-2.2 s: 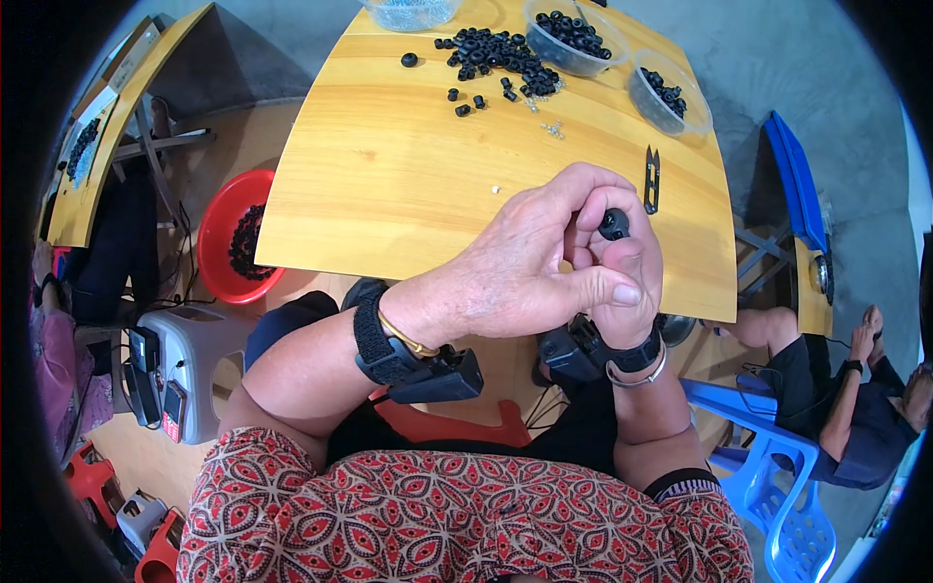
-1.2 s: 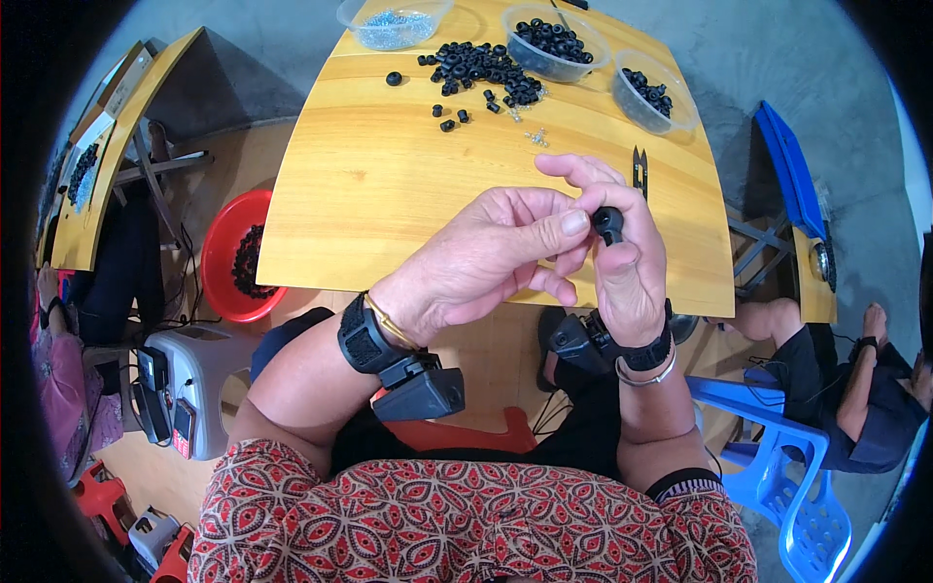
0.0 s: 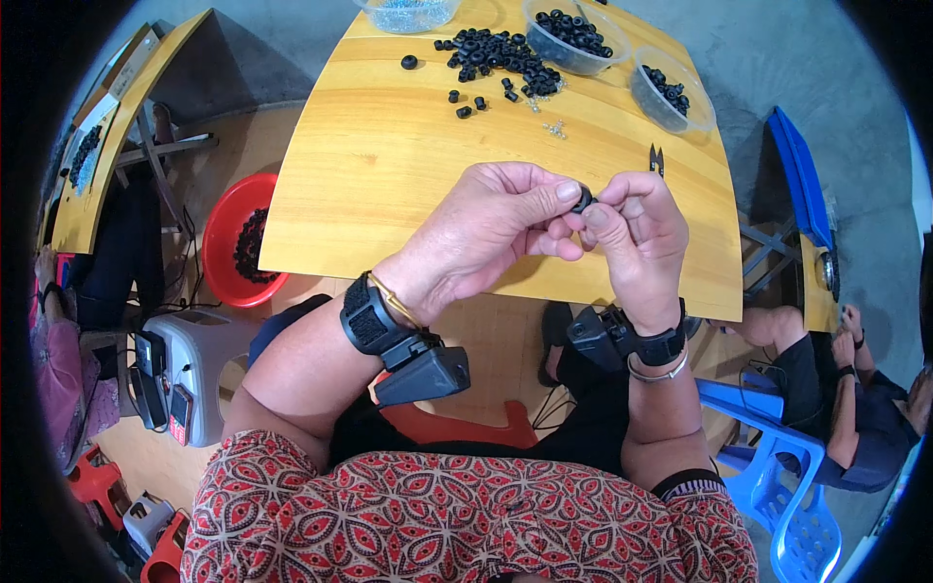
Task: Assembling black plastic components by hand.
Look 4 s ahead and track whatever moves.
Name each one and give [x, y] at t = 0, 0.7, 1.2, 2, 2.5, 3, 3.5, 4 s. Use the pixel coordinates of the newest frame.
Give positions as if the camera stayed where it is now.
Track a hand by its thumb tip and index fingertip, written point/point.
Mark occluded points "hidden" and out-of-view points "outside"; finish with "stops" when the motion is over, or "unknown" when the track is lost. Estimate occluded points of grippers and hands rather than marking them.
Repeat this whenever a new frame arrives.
right hand: [589, 206]/[605, 196] [603, 201]/[607, 189] [603, 201]/[612, 198] [582, 216]/[599, 210] [588, 214]/[595, 199] [588, 210]/[593, 205] [588, 211]/[591, 219] [579, 217]/[590, 214]

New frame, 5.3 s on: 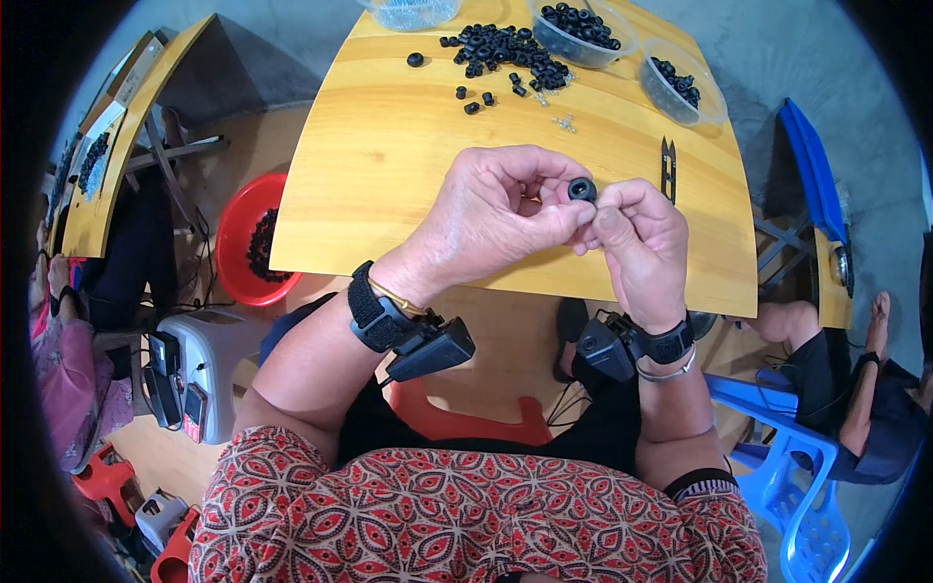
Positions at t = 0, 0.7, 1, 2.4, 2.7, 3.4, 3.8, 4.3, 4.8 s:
left hand: [579, 212]/[583, 181] [566, 181]/[577, 210] [567, 178]/[576, 207] [567, 184]/[575, 193] [579, 190]/[591, 190] [578, 204]/[586, 198] [573, 202]/[582, 198] [579, 194]/[587, 187] [574, 190]/[562, 150]
right hand: [599, 206]/[595, 207] [580, 221]/[574, 184] [581, 218]/[576, 185] [588, 215]/[591, 187] [592, 212]/[593, 186] [593, 218]/[600, 218] [582, 218]/[594, 219] [583, 212]/[579, 170] [580, 218]/[565, 178]

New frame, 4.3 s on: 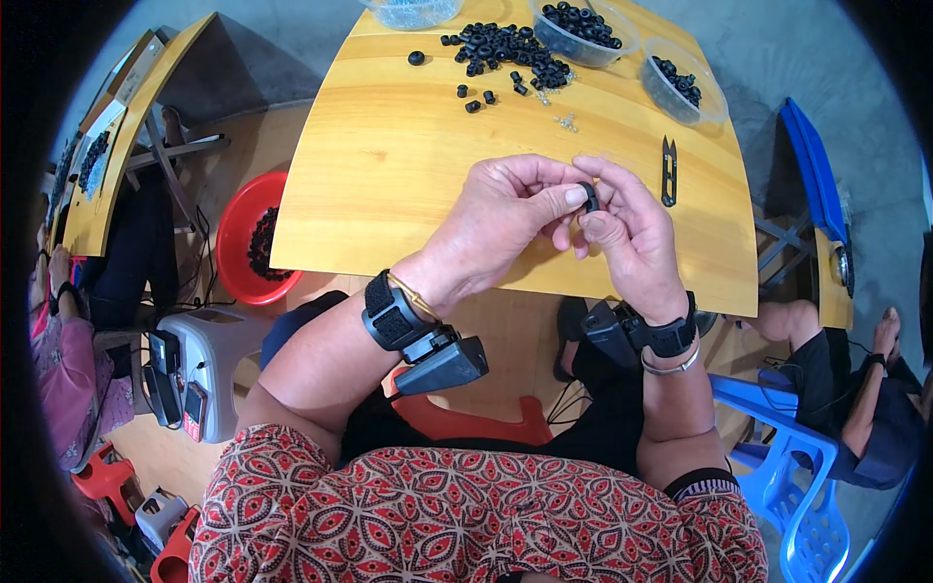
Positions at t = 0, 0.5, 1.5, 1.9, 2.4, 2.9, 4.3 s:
black plastic ring housing: [588, 197] [587, 203] [576, 193] [585, 205] [612, 208] [601, 238] [611, 205]
small black plastic plunger: hidden hidden hidden hidden [617, 225] [605, 253] [618, 220]
left hand: [580, 192]/[587, 185] [574, 188]/[562, 148] [582, 197]/[577, 154] [581, 208]/[575, 161] [591, 193]/[588, 159] [643, 310]/[634, 197] [593, 189]/[609, 209]
right hand: [584, 210]/[580, 168] [581, 216]/[566, 176] [566, 220]/[568, 178] [562, 233]/[562, 187] [606, 237]/[597, 200] [565, 262]/[581, 228] [633, 224]/[608, 178]

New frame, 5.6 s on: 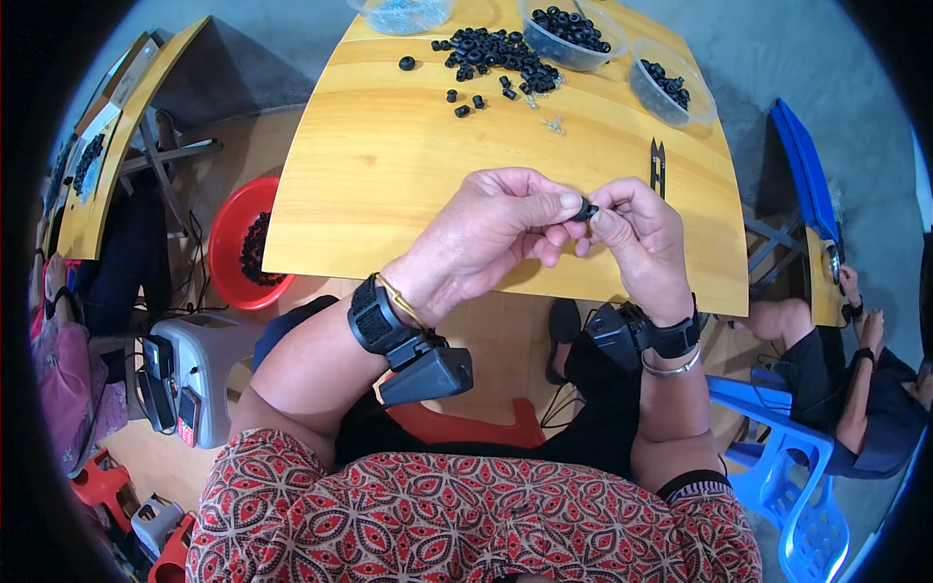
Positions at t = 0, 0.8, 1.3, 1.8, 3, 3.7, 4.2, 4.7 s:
black plastic ring housing: [407, 63] [407, 63] [407, 63] [407, 63] [407, 63] [423, 56] [557, 189] [565, 163]
small black plastic plunger: [510, 93] [510, 93] [510, 93] [510, 93] hidden hidden hidden [644, 170]
left hand: [569, 192]/[581, 199] [576, 203]/[586, 199] [577, 213]/[581, 205] [585, 222]/[585, 235] [538, 199]/[536, 223] [481, 140]/[500, 163] [557, 173]/[568, 192] [541, 153]/[584, 153]
right hand: [595, 214]/[595, 209] [599, 207]/[595, 196] [589, 219]/[592, 198] [698, 101]/[704, 92] [504, 72]/[508, 69] [444, 61]/[444, 58] [569, 209]/[561, 173] [653, 174]/[637, 149]

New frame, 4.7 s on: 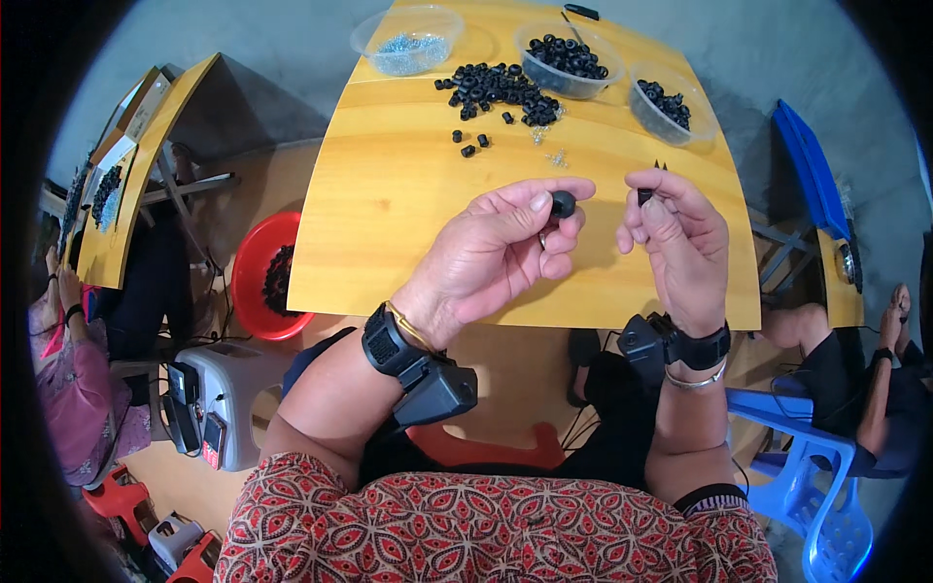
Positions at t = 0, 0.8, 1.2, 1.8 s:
black plastic ring housing: [561, 204] [562, 209] [566, 219] [543, 235]
small black plastic plunger: [644, 197] [608, 213] [611, 207] hidden
left hand: [542, 192]/[584, 187] [544, 205]/[575, 187] [555, 215]/[574, 197] [543, 214]/[557, 225]
right hand: [651, 202]/[634, 178] [621, 215]/[599, 194] [621, 210]/[601, 192] [629, 171]/[620, 168]

